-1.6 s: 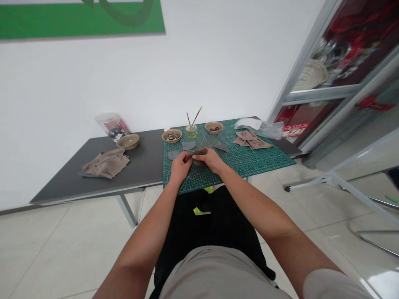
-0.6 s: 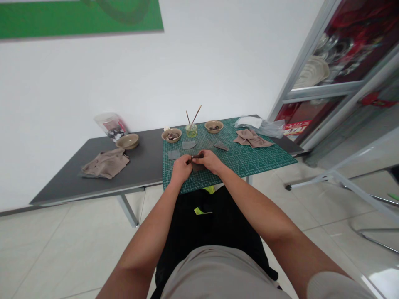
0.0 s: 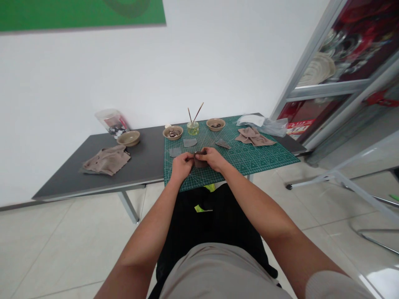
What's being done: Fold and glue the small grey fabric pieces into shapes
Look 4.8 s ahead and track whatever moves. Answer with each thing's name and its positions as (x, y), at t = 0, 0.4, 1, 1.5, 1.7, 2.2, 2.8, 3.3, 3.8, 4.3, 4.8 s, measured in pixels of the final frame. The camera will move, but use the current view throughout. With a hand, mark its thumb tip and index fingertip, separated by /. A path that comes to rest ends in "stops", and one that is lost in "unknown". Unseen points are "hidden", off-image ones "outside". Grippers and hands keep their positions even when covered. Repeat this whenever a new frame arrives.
left hand: (191, 161)/(194, 162) (191, 162)/(194, 162) (191, 162)/(194, 163) (192, 162)/(194, 164) (191, 162)/(194, 164) (191, 162)/(195, 163) (195, 160)/(195, 158) (195, 158)/(192, 151) (192, 161)/(196, 158) (192, 162)/(194, 163) (192, 164)/(193, 165)

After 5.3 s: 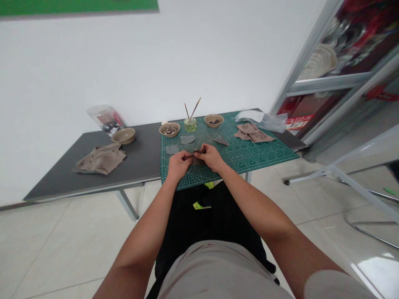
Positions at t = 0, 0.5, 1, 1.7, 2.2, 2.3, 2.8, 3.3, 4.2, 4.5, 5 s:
right hand: (193, 154)/(202, 154) (196, 151)/(201, 144) (195, 151)/(199, 150) (195, 154)/(195, 151) stops

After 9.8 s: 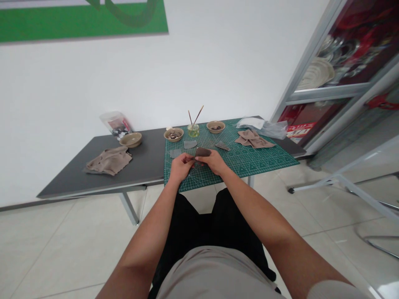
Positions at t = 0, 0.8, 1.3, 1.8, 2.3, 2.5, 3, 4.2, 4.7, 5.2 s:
right hand: (196, 159)/(198, 158) (195, 159)/(198, 159) (195, 159)/(197, 159) (195, 159)/(197, 159) (196, 159)/(197, 159) (195, 159)/(197, 159) (196, 158)/(198, 159) (195, 159)/(198, 159) (195, 159)/(198, 157) (197, 150)/(200, 151)

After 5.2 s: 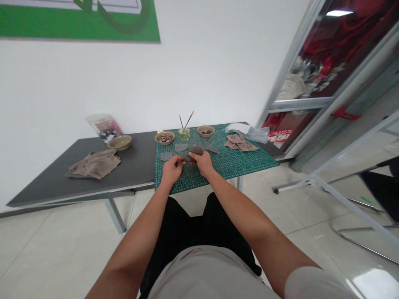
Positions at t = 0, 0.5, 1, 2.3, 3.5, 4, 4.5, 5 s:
right hand: (189, 153)/(192, 153) (187, 159)/(188, 155) (187, 161)/(187, 157) (186, 161)/(187, 160) stops

